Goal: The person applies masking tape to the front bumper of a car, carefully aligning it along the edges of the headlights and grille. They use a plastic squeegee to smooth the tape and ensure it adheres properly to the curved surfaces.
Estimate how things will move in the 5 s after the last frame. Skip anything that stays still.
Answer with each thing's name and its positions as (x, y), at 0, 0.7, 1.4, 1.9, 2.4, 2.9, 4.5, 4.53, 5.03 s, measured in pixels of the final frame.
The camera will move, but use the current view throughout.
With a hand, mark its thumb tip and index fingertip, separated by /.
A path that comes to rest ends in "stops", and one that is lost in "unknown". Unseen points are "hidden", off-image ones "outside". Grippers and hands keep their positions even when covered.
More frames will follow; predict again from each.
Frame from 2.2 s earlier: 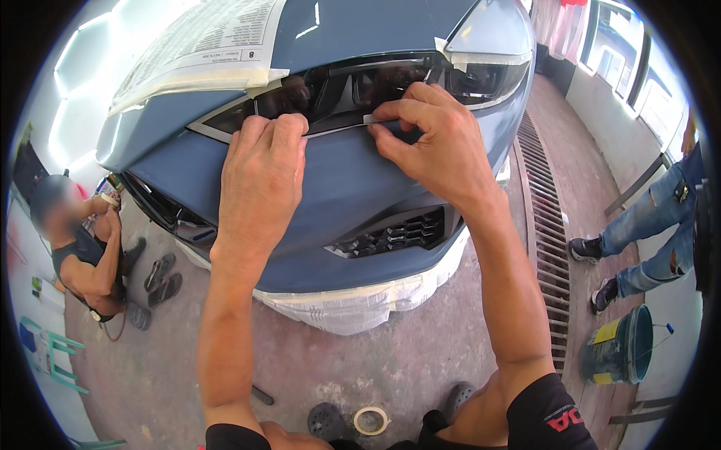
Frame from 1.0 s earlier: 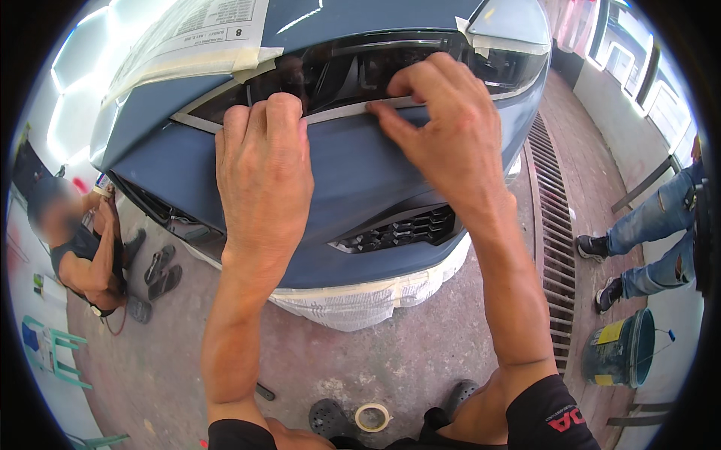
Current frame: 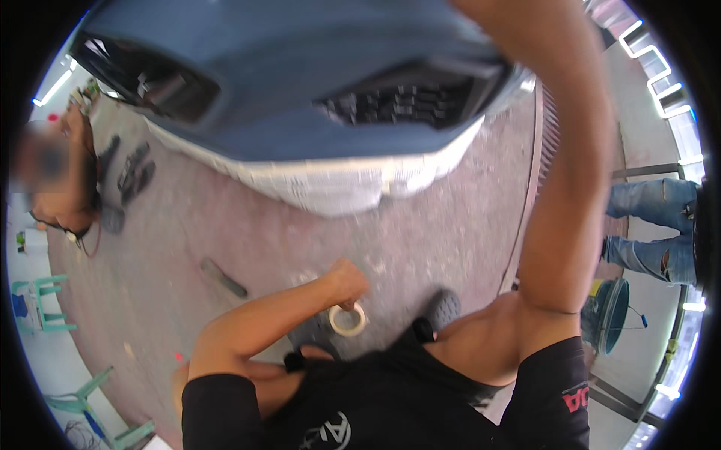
masking tape roll: (347, 319) (386, 253) (419, 87) (386, 256) (365, 292) stops
short masking tape strip: hidden hidden (444, 78) outside outside outside outside outside outside
left hand: (346, 313)/(343, 294) (384, 272)/(380, 262) (422, 118)/(402, 79) (402, 273)/(420, 255) (412, 164)/(392, 143) outside outside outside outside
right hand: outside (486, 73)/(487, 70) (470, 77)/(464, 63) outside outside outside outside outside outside

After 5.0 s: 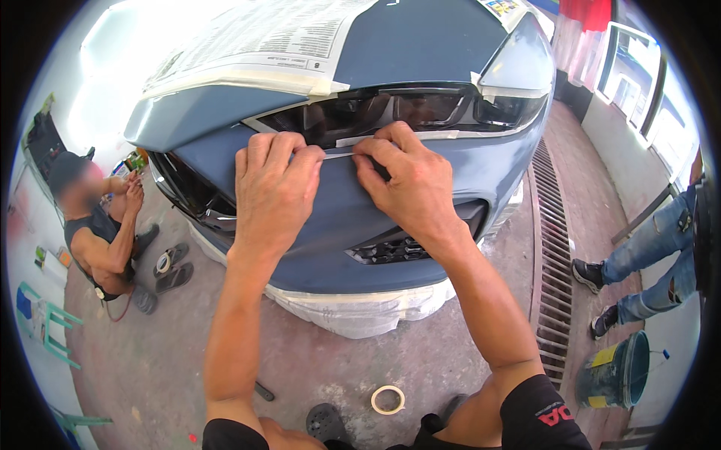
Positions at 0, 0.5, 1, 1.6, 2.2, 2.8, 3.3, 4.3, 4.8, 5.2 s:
short masking tape strip: (338, 154) (335, 156) (330, 156) (321, 155) (324, 153) (322, 150) (321, 149) (304, 148) (306, 144) (317, 145)
left hand: (316, 165)/(318, 155) (311, 171)/(313, 160) (312, 171)/(312, 162) (300, 166)/(300, 159) (305, 161)/(306, 154) (309, 155)/(307, 153) (308, 158)/(306, 151) (296, 151)/(278, 151) (247, 157)/(226, 185) (280, 342)/(267, 341)
right hand: (359, 160)/(360, 151) (358, 164)/(356, 153) (360, 166)/(356, 148) (361, 167)/(361, 147) (352, 160)/(353, 148) (352, 154)/(353, 144) (351, 150)/(355, 140) (350, 145)/(362, 148) (330, 146)/(349, 142) unknown

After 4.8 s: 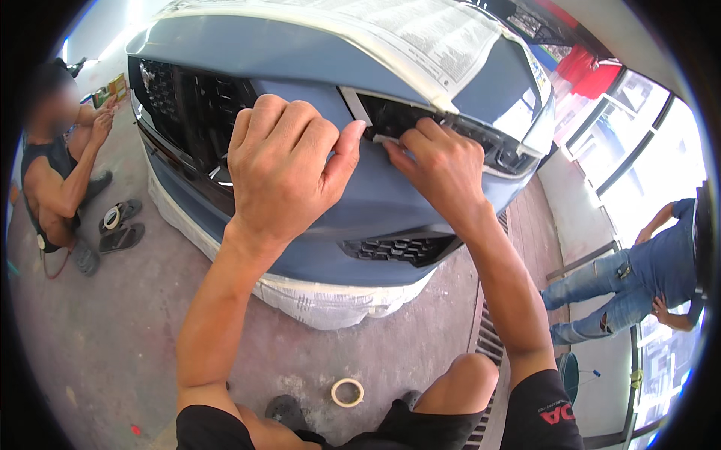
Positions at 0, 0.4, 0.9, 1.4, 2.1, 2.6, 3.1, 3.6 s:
flat scraper with dark handle: hidden hidden (193, 358) (398, 232) (479, 189) (413, 167) (424, 177) (467, 187)
short masking tape strip: (385, 139) (394, 144) (404, 149) stops
left hand: (351, 131)/(322, 149) (258, 327)/(244, 325) (204, 363)/(184, 361) (284, 264)/(318, 223) (363, 189)/(414, 165) (298, 185)/(342, 149) (304, 191)/(344, 157) (369, 187)/(414, 164)

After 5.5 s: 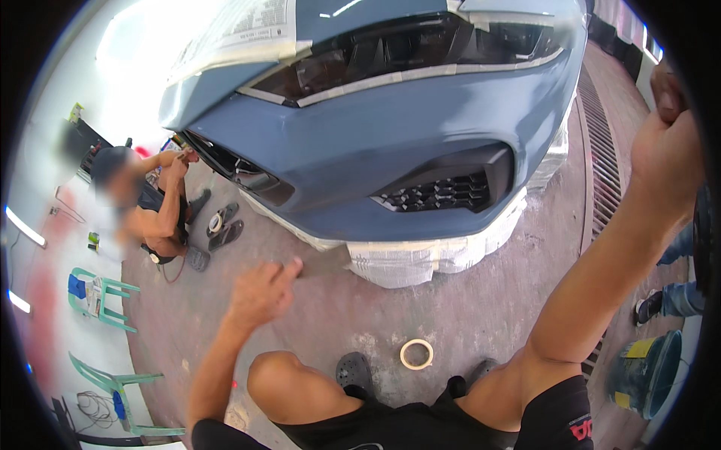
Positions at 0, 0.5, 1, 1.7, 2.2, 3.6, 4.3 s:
masking tape roll: (416, 354) (416, 354) (415, 355) (432, 173) (394, 177) (431, 343) (431, 343)
flat scraper with dark handle: (312, 264) (310, 347) stops
small masking tape piece: hidden hidden hidden hidden (424, 162) (300, 138) (286, 126)
left hand: (283, 283)/(296, 261) (305, 322)/(306, 302) (421, 379)/(420, 366) (458, 213)/(472, 176) (424, 167)/(422, 144) (299, 145)/(291, 135) (266, 138)/(262, 128)

